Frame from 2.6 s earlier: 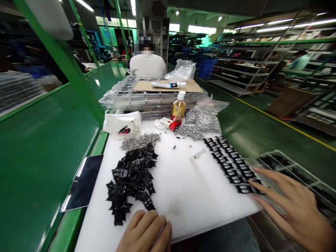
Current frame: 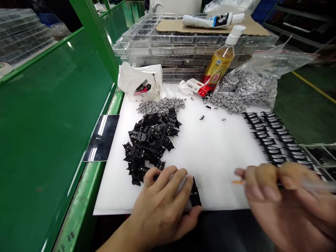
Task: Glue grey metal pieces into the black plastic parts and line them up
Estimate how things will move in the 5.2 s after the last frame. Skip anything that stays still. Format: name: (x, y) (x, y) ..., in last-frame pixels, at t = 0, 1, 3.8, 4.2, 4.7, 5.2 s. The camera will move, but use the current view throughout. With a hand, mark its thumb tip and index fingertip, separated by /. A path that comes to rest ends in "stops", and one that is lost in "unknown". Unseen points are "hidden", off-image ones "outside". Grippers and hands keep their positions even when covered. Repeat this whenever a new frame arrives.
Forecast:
clear glue syringe with orange tip: (291, 185) (258, 194) (264, 197) (266, 204) (263, 206) (262, 206)
right hand: (285, 184)/(279, 189) (286, 186)/(249, 204) (279, 199)/(254, 213) (324, 221)/(252, 215) (314, 216)/(253, 215) (304, 212)/(251, 216)

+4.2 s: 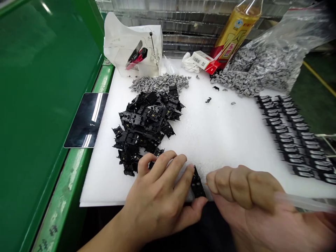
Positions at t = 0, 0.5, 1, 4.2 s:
clear glue syringe with orange tip: (281, 198) (275, 199) (276, 201) (221, 114)
right hand: outside/(266, 211) outside/(268, 211) outside/(265, 212) (237, 200)/(226, 189)

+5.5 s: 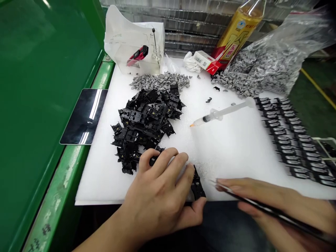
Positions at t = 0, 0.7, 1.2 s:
metal tweezers: (270, 211) (267, 219) (277, 212)
right hand: (246, 213)/(238, 195) (227, 201)/(212, 183) (240, 194)/(231, 189)

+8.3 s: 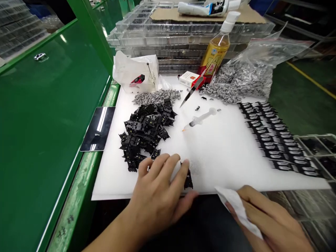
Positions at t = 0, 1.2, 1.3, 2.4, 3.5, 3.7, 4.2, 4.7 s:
black plastic part: (188, 179) (186, 173) stops
left hand: (193, 188)/(190, 165) (189, 181)/(185, 161) stops

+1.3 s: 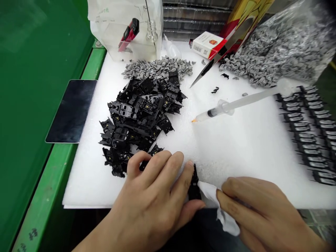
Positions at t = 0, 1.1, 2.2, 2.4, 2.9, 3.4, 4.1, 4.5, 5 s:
crumpled white tissue: (218, 206) (227, 208) (219, 207) stops
right hand: (221, 196)/(221, 212) (230, 200)/(219, 209) (224, 196)/(214, 206) (224, 196)/(212, 202) (224, 197)/(212, 204) (225, 196)/(214, 205) (222, 196)/(213, 205) stops

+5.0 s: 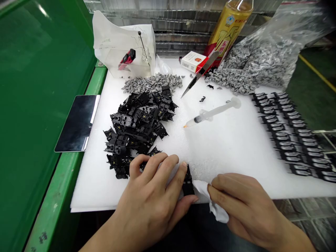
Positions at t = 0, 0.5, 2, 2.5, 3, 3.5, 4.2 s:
right hand: (214, 192)/(205, 199) (215, 191)/(205, 198) (222, 192)/(211, 200) (218, 192)/(206, 198) (214, 190)/(205, 198) stops

